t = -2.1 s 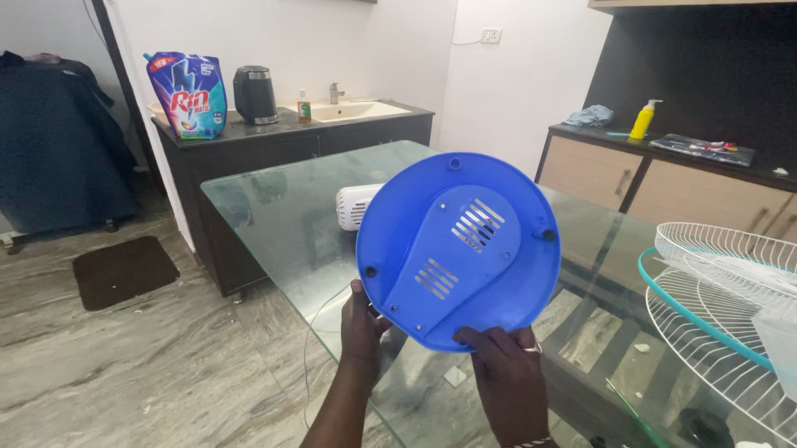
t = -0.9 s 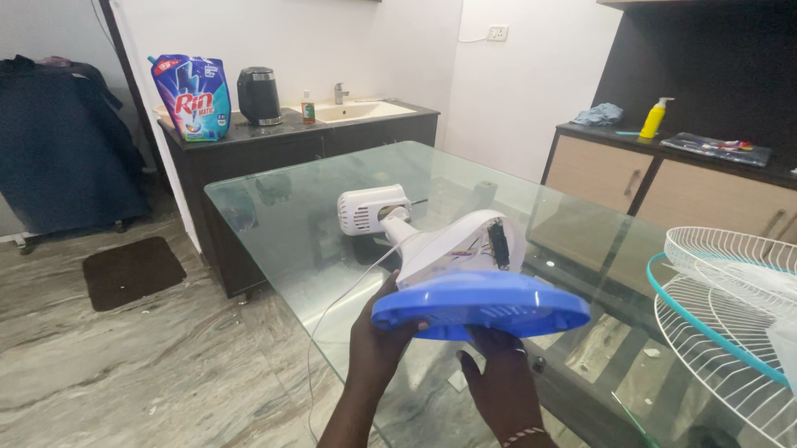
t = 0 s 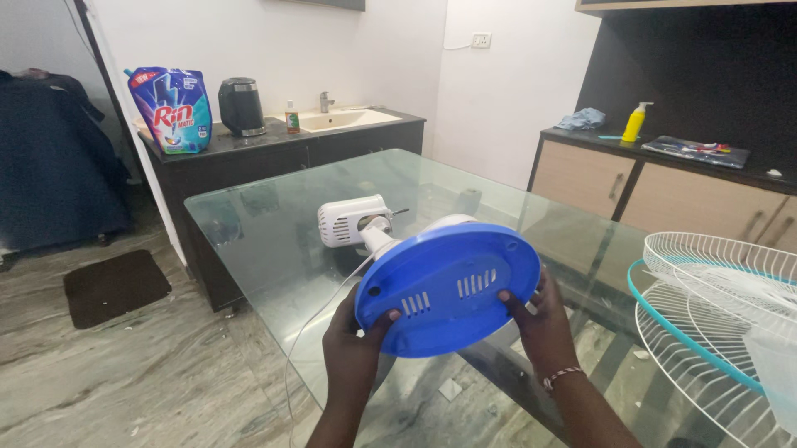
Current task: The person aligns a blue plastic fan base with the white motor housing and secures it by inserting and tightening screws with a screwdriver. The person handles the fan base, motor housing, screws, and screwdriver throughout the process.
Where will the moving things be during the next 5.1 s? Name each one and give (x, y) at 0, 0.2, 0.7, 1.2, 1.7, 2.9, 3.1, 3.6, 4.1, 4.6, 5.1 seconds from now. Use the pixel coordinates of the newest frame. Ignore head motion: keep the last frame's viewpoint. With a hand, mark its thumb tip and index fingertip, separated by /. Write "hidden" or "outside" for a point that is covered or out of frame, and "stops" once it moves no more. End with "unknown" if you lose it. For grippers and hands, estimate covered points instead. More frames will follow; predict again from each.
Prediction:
blue round plastic fan base: (448, 290) (442, 285) (440, 275) (431, 278) (427, 279) (443, 279) (447, 278) (448, 277) (452, 270) (447, 268) (445, 268)
white fan motor housing with stand: (356, 221) (356, 219) (354, 215) (353, 217) (350, 217) (353, 229) (353, 236) stops
left hand: (395, 315)/(367, 284) (383, 306)/(372, 288) (383, 311)/(365, 293) (379, 311)/(355, 294) (378, 312)/(363, 295) (397, 314)/(373, 295) (403, 317)/(378, 294) (403, 316)/(381, 293) (404, 317)/(385, 293) (399, 311)/(382, 293) (396, 313)/(376, 294)
right hand: (501, 292)/(529, 267) (500, 280)/(500, 265) (502, 251)/(500, 243) (487, 252)/(480, 249) (486, 254)/(482, 254) (544, 322)/(541, 315) (527, 360)/(523, 354) (501, 347)/(509, 346) (435, 335)/(436, 340) (443, 322)/(441, 325) (440, 328)/(435, 330)

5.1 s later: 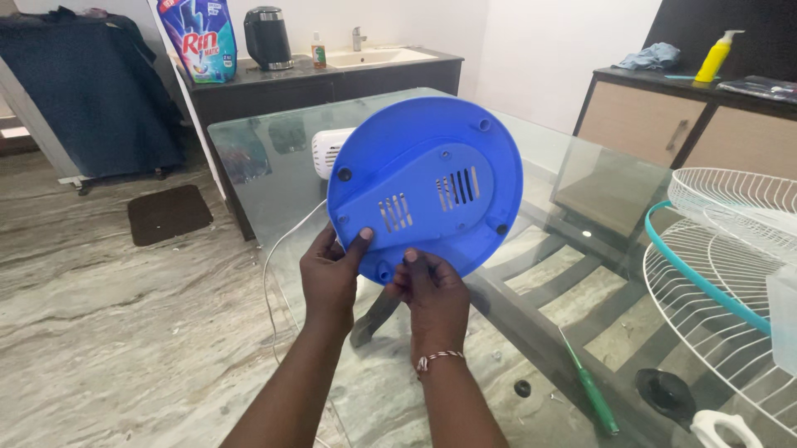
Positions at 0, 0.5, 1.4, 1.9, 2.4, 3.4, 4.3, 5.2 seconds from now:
small black rubber foot with screw: hidden hidden hidden hidden hidden (358, 275) (364, 277) (317, 225)
right hand: (413, 252)/(411, 255) (478, 243)/(487, 241) (478, 236)/(488, 228) (438, 229)/(450, 225) (366, 257)/(368, 251) (376, 269)/(376, 258) (381, 275)/(378, 268) (348, 234)/(352, 224)

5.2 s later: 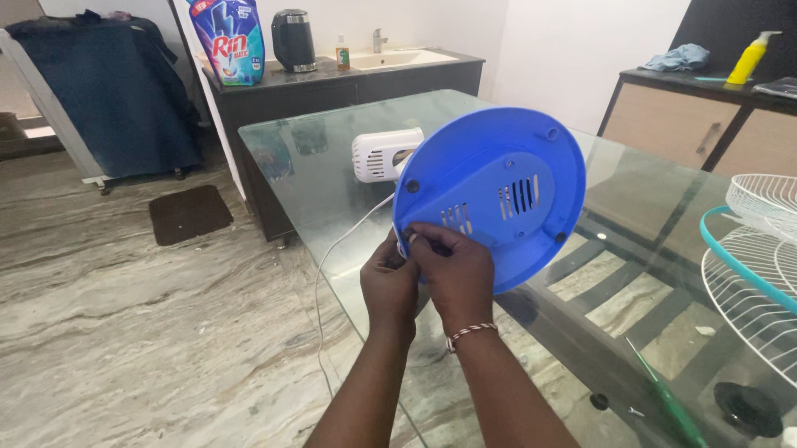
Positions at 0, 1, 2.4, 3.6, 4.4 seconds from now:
small black rubber foot with screw: (410, 233) (409, 236) (412, 228) (411, 236) (498, 305)
right hand: (411, 240)/(412, 230) (412, 241)/(417, 236) (415, 236)/(420, 226) (412, 245)/(421, 235) (496, 312)/(504, 294)

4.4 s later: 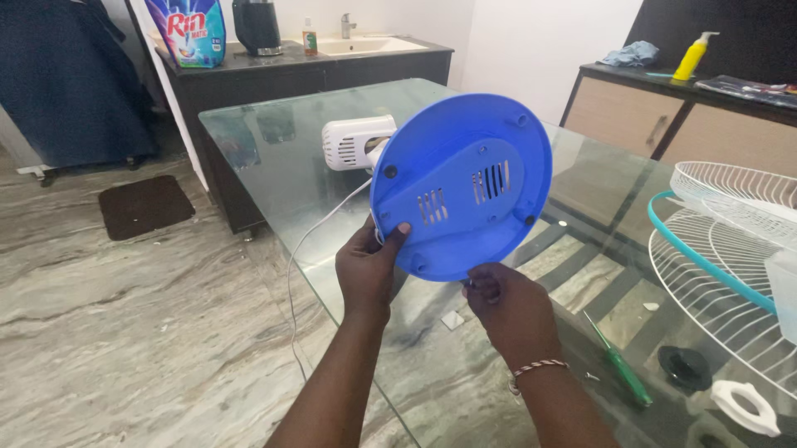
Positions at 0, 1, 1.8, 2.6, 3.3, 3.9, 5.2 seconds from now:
small black rubber foot with screw: (468, 283) (476, 298) (468, 274) (384, 217) (381, 213) (386, 217) (389, 216)
left hand: (405, 228)/(389, 212) (404, 226)/(390, 211) (402, 225)/(387, 209) (395, 227)/(387, 210) stops
right hand: (467, 289)/(474, 273) (479, 302)/(482, 289) (473, 281)/(473, 272) (389, 221)/(389, 213) (384, 219)/(386, 210) (389, 226)/(394, 216) (392, 227)/(394, 215)

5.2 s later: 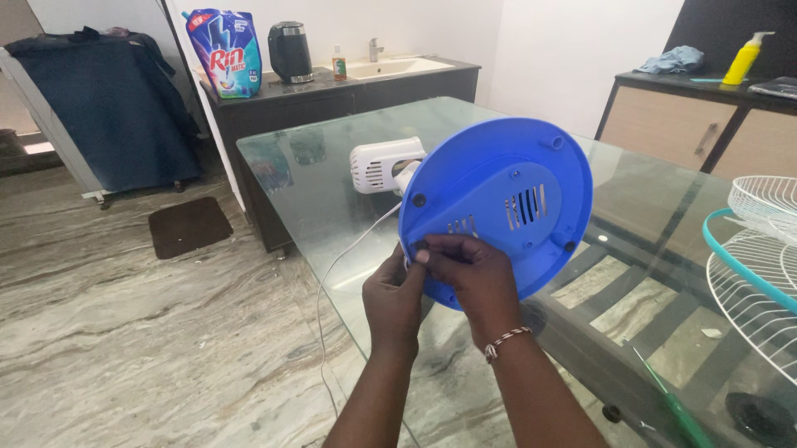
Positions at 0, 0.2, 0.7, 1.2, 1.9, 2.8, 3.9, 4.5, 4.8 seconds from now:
small black rubber foot with screw: (420, 246) (419, 247) (417, 246) (415, 245) (433, 249) (451, 246) (512, 290) (522, 307) (526, 315)
right hand: (423, 258)/(425, 244) (424, 255)/(424, 242) (419, 253)/(421, 241) (420, 253)/(420, 244) (440, 260)/(445, 240) (445, 252)/(461, 228) (511, 296)/(516, 281) (522, 323)/(521, 308) (507, 321)/(508, 315)

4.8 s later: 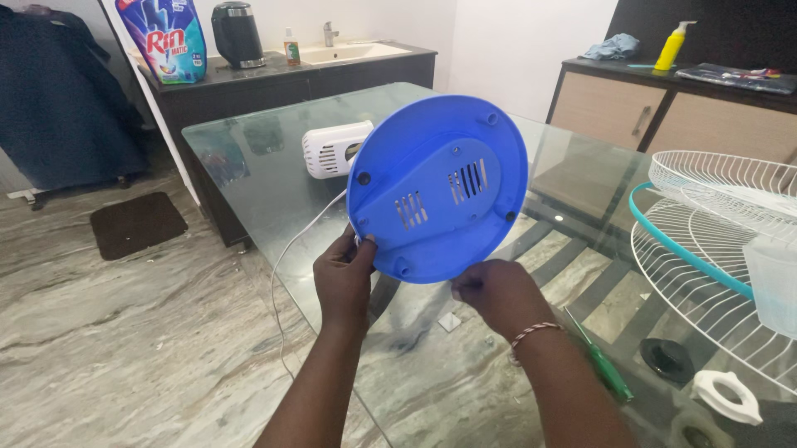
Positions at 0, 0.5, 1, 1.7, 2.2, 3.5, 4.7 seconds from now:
small black rubber foot with screw: (473, 288) (481, 300) (479, 303) (477, 307) hidden hidden (434, 319)
right hand: (454, 293)/(456, 288) (485, 287)/(486, 292) (481, 298)/(482, 294) (469, 304)/(476, 301) (465, 314)/(468, 303) (469, 316)/(469, 311) (432, 329)/(435, 316)

